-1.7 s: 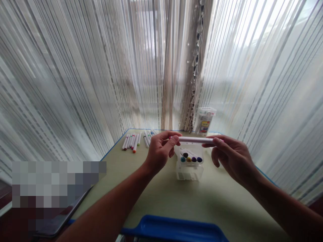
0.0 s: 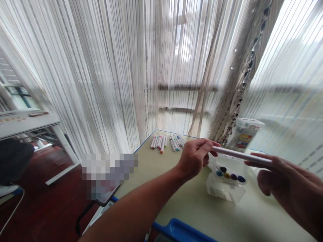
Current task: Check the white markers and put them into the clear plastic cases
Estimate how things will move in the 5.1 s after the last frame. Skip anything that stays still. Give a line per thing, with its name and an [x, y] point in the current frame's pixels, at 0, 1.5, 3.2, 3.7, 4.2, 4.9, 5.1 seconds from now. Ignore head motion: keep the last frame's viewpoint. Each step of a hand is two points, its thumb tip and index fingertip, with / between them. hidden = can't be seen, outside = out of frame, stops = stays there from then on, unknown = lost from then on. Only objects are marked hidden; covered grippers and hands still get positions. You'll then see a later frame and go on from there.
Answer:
left hand: [214, 143]/[223, 146] [225, 148]/[220, 147] [229, 158]/[222, 151] [228, 154]/[223, 151] [228, 157]/[221, 152] [215, 140]/[218, 142] [216, 142]/[218, 143]
right hand: [267, 158]/[255, 156] [274, 155]/[256, 154] unknown

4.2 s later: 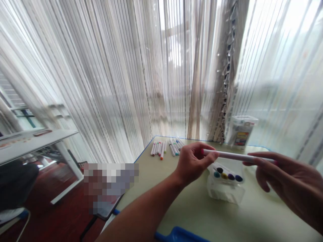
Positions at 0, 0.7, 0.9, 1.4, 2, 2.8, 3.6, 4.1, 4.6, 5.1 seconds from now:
white marker with pink ends: [237, 157] [233, 151] [233, 151] [239, 157] [235, 152] [236, 155] [233, 150] [235, 150] [234, 152] [234, 153]
left hand: [222, 158]/[216, 153] [207, 143]/[212, 144] [209, 144]/[211, 145] [226, 161]/[214, 156] [212, 146]/[213, 148] [221, 155]/[214, 153] [210, 145]/[212, 143] [212, 147]/[213, 145] [221, 154]/[214, 150] [219, 152]/[216, 150]

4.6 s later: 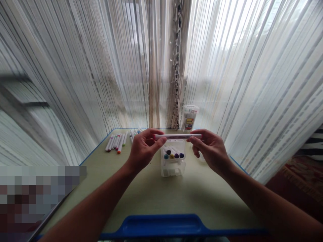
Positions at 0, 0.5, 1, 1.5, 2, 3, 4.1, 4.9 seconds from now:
white marker with pink ends: [178, 136] [178, 137] [177, 137] [176, 137] [178, 138] [180, 138] [179, 138] [166, 132]
left hand: [168, 140]/[165, 137] [167, 138]/[166, 137] [166, 139]/[165, 136] [165, 138]/[164, 136] [167, 139]/[165, 135] [168, 138]/[167, 137] [169, 143]/[167, 137] [150, 130]/[151, 127]
right hand: [191, 138]/[191, 135] [187, 144]/[190, 137] [190, 139]/[188, 139] [187, 142]/[188, 138] [190, 140]/[187, 137] [194, 137]/[193, 134] [192, 135]/[192, 133] [195, 134]/[192, 132]

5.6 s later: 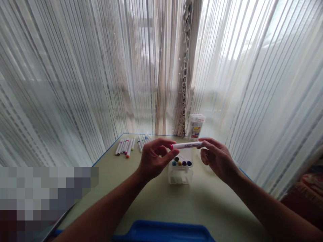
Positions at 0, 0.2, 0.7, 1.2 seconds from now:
right hand: [203, 142]/[200, 141] [202, 143]/[200, 142] [198, 150]/[197, 146] [197, 153]/[196, 148]

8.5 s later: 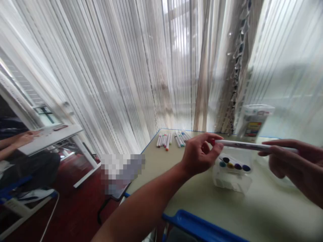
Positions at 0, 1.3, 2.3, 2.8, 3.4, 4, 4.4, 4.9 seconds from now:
white marker with pink ends: [253, 147] [251, 146] [246, 142] [246, 142] [252, 145] [246, 147] [250, 148] [247, 146]
left hand: [224, 146]/[223, 141] [227, 146]/[221, 144] [220, 143]/[217, 138] [219, 144]/[218, 139] [224, 148]/[223, 143] [228, 149]/[224, 145] [230, 148]/[223, 146] [224, 145]/[220, 140]
right hand: [270, 148]/[265, 146] [267, 150]/[261, 145] [264, 151]/[262, 144] [264, 151]/[261, 144] [263, 154]/[259, 146] [268, 148]/[258, 149] [266, 151]/[257, 150] [260, 152]/[252, 148]

